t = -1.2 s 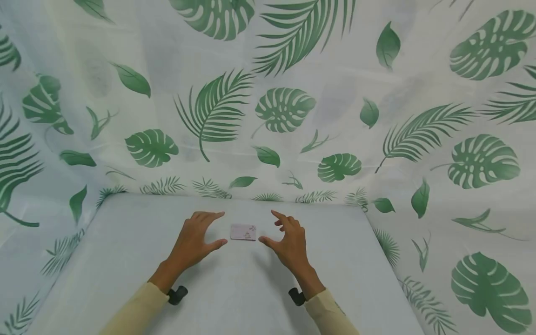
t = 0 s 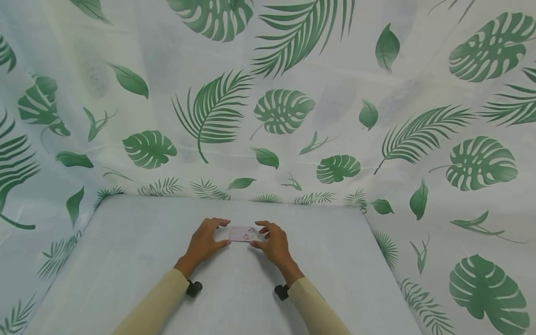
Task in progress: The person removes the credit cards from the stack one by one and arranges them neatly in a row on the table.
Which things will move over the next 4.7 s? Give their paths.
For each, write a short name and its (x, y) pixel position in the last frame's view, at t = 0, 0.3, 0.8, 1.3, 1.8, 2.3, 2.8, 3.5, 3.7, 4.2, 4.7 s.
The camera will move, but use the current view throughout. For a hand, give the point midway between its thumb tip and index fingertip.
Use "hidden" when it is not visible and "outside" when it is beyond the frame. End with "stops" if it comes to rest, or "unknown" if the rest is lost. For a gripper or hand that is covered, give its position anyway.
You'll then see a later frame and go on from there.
pale pink floral card: (242, 234) (242, 233) (242, 233) (241, 233) (241, 234) (240, 234) (239, 233) (232, 238) (227, 241) (214, 250) (206, 256)
left hand: (239, 231) (240, 231) (241, 231) (243, 232) (242, 232) (241, 233) (241, 233) (233, 237) (227, 240) (214, 249) (204, 254)
right hand: (262, 232) (260, 233) (260, 233) (259, 233) (258, 233) (257, 233) (257, 232) (251, 238) (245, 241) (234, 250) (226, 255)

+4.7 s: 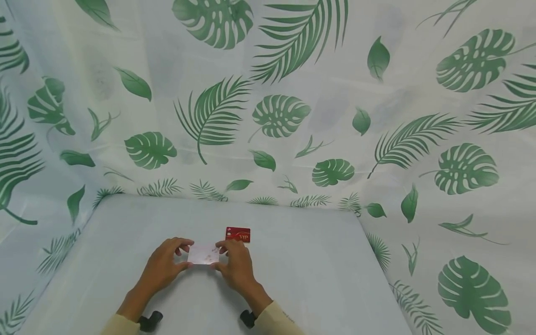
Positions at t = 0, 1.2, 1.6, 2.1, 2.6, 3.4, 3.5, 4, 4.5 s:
pale pink floral card: (204, 254) (182, 266) (177, 269) (170, 272) (162, 274) (153, 275) (152, 275) (147, 273) (147, 275)
left hand: (201, 253) (182, 265) (176, 268) (170, 272) (162, 273) (152, 273) (151, 273) (144, 273) (145, 272)
right hand: (223, 254) (204, 265) (198, 268) (193, 270) (187, 273) (177, 274) (176, 274) (172, 273) (172, 274)

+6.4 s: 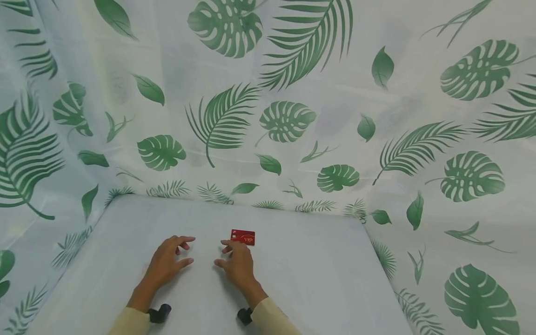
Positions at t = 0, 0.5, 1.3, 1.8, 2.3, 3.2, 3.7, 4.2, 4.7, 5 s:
left hand: (203, 248) (218, 243) (232, 238) (237, 238) (242, 236) (244, 236) (244, 235) (241, 235) (236, 237) (233, 238)
right hand: (228, 250) (240, 246) (253, 241) (259, 238) (260, 238) (259, 238) (259, 237) (258, 236) (254, 238) (253, 240)

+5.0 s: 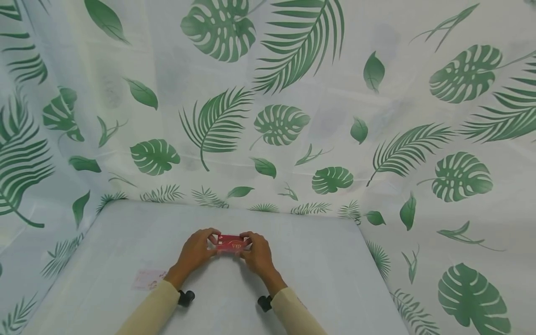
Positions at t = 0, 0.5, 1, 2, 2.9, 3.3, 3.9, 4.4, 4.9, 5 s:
red VIP card: (230, 244) (227, 248) (222, 252) (210, 263) (202, 272) (199, 275) (196, 279) stops
left hand: (229, 242) (225, 245) (220, 250) (208, 260) (199, 269) (197, 273) (194, 277) stops
right hand: (248, 244) (245, 247) (241, 252) (231, 263) (221, 271) (219, 275) (215, 278) stops

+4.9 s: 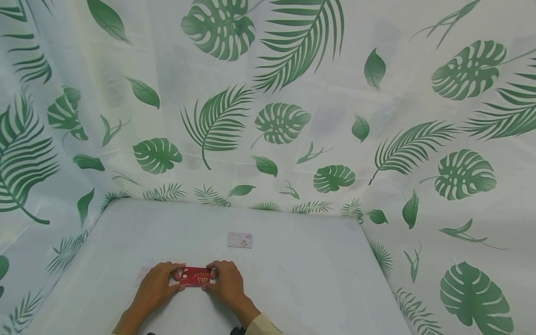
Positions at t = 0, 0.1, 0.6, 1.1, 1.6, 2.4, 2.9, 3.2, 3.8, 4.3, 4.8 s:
left hand: (194, 275) (194, 275) (196, 272) (205, 263) (215, 257) (226, 246) (232, 243) (234, 242) (238, 239) stops
right hand: (215, 275) (215, 275) (220, 270) (228, 265) (238, 259) (249, 251) (254, 246) (255, 244) (259, 241) stops

